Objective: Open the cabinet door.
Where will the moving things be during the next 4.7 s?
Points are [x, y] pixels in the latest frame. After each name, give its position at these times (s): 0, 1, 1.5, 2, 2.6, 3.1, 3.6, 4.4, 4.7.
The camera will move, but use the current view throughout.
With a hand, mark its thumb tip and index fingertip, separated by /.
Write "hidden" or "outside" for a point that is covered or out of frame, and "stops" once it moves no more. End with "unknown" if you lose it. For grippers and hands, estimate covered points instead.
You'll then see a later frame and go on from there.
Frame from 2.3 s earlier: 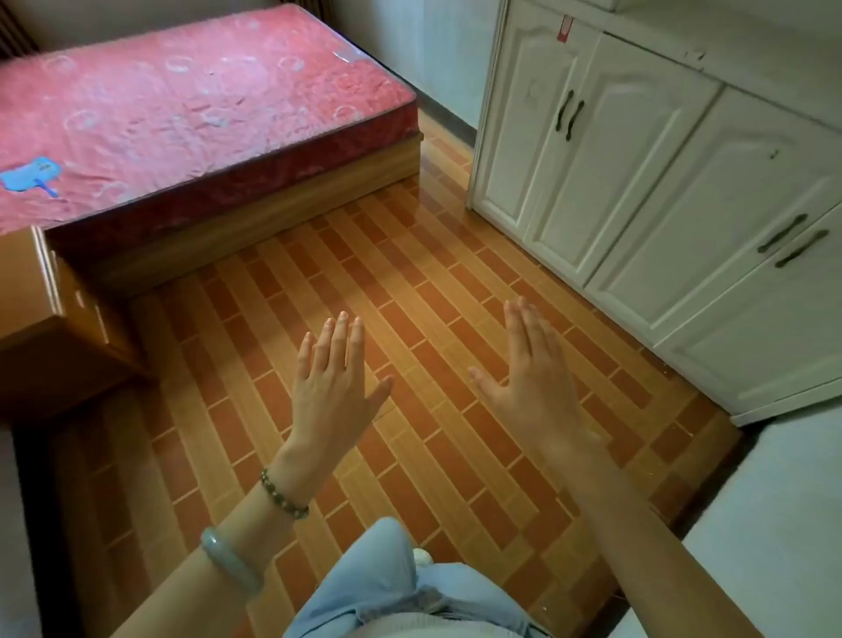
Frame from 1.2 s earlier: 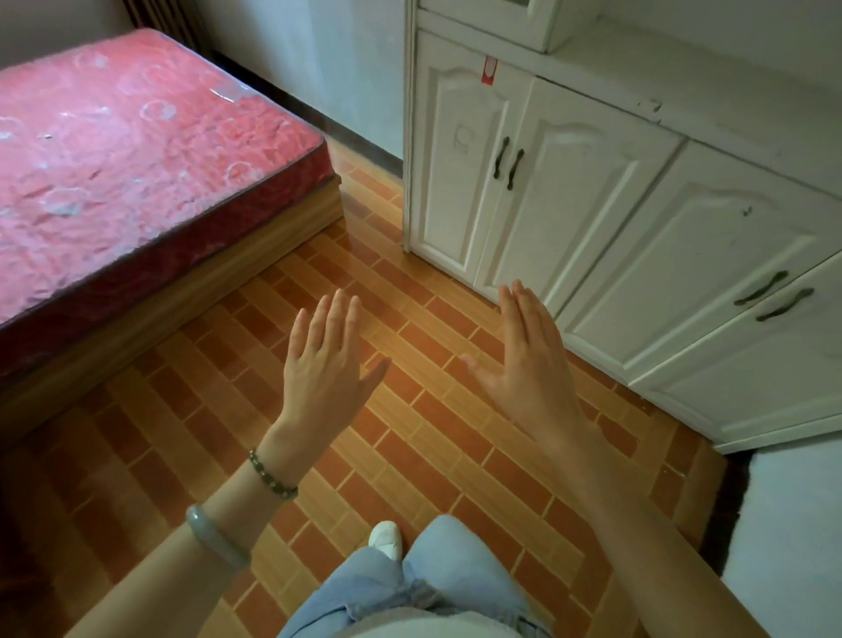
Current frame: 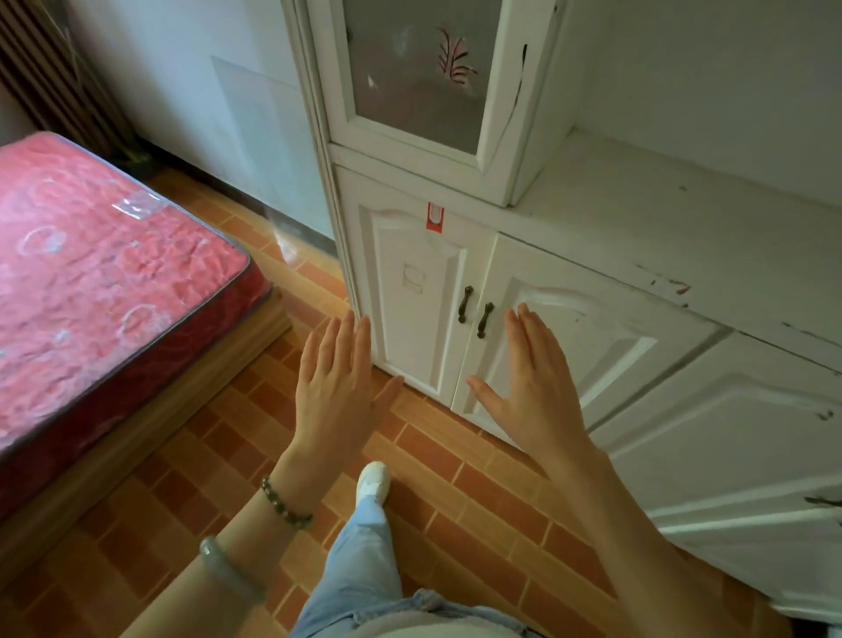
white cabinet door with glass pane: [428, 72] [428, 72] [428, 72] [428, 72] outside outside outside outside outside
left hand: [403, 372]/[360, 325] [446, 198]/[431, 155] [536, 11]/outside outside outside outside unknown
right hand: [467, 376]/[511, 308] [473, 213]/[526, 165] [566, 11]/outside outside outside outside unknown

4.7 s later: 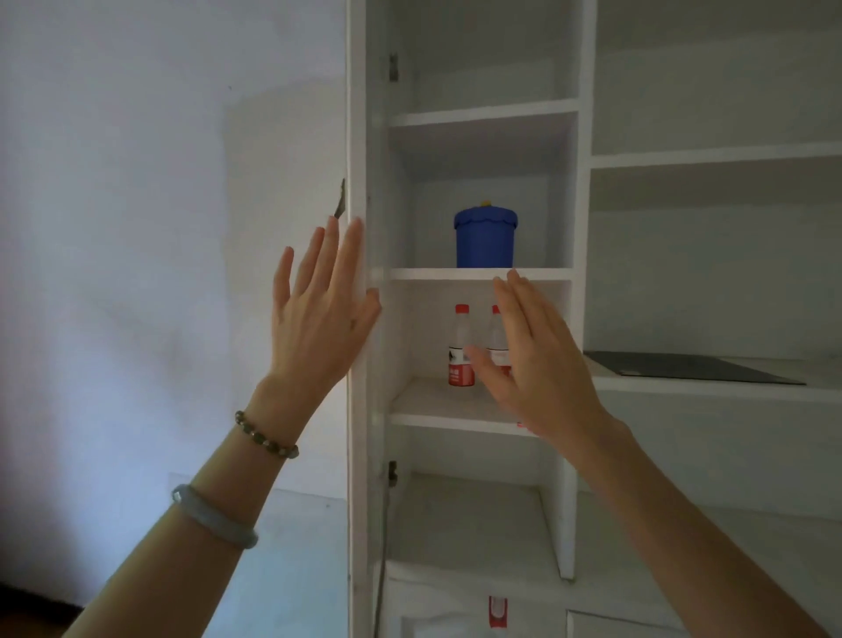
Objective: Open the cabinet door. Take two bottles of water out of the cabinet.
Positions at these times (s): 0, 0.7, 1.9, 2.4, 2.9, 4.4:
white cabinet door with glass pane: [357, 270] [326, 272] [363, 315] stops
red-capped water bottle: [460, 347] [460, 347] [460, 347] [460, 347] [462, 347] [475, 400]
red-capped water bottle: [499, 345] [499, 345] [499, 345] [499, 345] [498, 346] [546, 407]
left hand: [376, 283]/[351, 222] [282, 287]/[264, 232] [488, 384]/[456, 353] [474, 359]/[444, 339] [479, 362]/[456, 350] [503, 420]/[461, 401]
right hand: [468, 343]/[496, 278] [411, 341]/[439, 278] [510, 393]/[528, 351] [493, 366]/[512, 342] [484, 363]/[506, 344] [519, 432]/[540, 390]

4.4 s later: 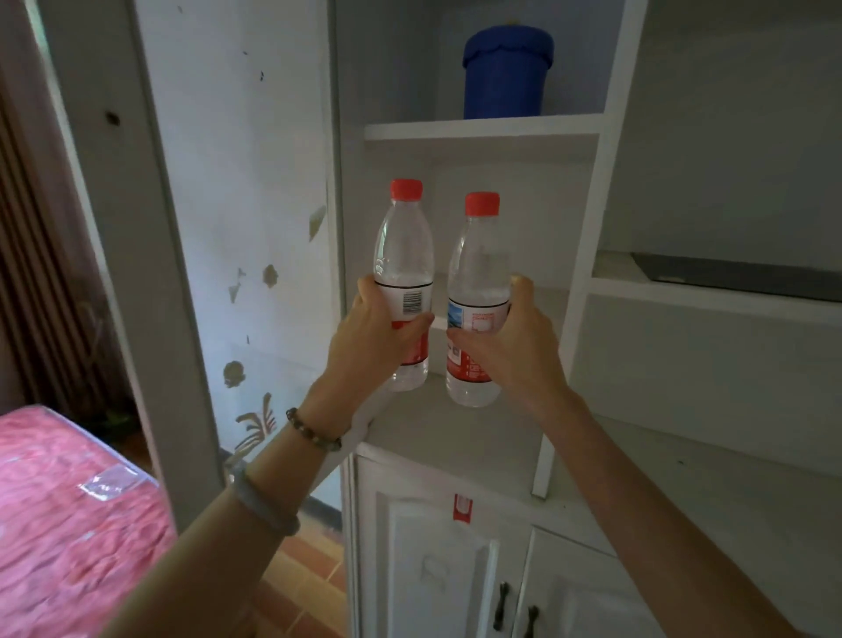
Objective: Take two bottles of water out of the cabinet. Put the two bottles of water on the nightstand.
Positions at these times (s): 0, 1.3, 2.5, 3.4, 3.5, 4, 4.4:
red-capped water bottle: [478, 300] outside hidden hidden hidden hidden hidden
right hand: [443, 329]/[490, 281] outside unknown

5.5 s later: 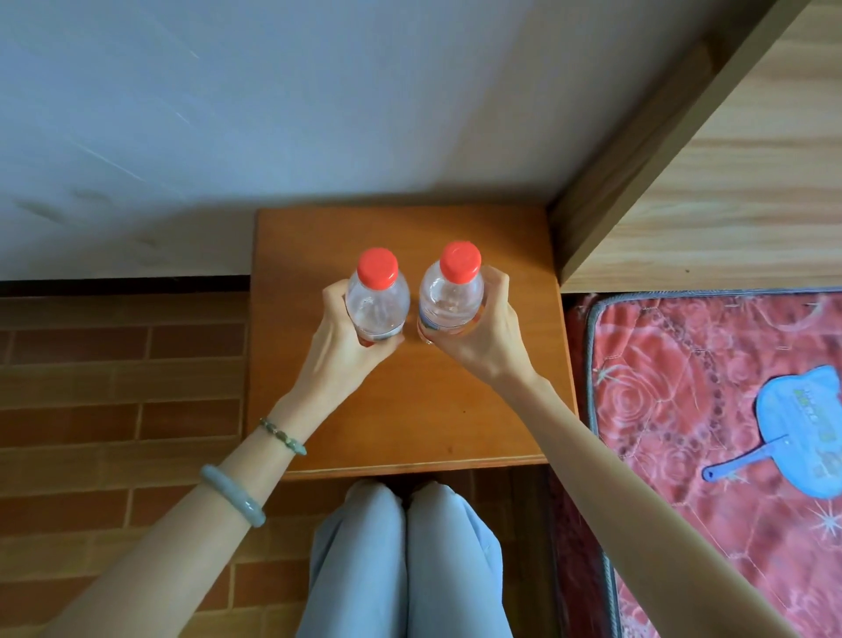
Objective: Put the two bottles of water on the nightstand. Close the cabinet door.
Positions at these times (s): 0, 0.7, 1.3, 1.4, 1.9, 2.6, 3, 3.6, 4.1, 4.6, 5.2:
red-capped water bottle: [378, 300] [366, 325] [366, 325] [366, 325] [366, 325] hidden hidden hidden hidden hidden hidden
red-capped water bottle: [450, 295] [456, 321] [456, 321] [456, 321] [456, 321] hidden hidden hidden hidden hidden hidden
left hand: [406, 340]/[360, 283] [358, 370]/[311, 272] unknown
right hand: [424, 331]/[469, 272] [478, 375]/[492, 263] unknown

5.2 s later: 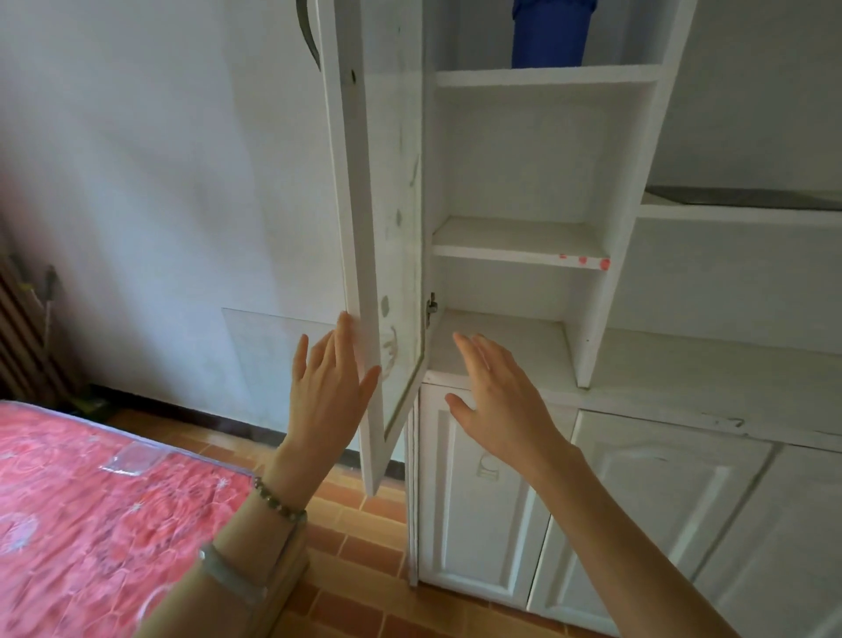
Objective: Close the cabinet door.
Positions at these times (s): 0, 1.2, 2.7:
white cabinet door with glass pane: [382, 171] [583, 192] [554, 184]
left hand: [376, 368]/[341, 317] [592, 344]/[583, 297] [614, 300]/[616, 260]
right hand: [446, 389]/[458, 328] [648, 372]/[666, 320] [635, 319]/[650, 282]

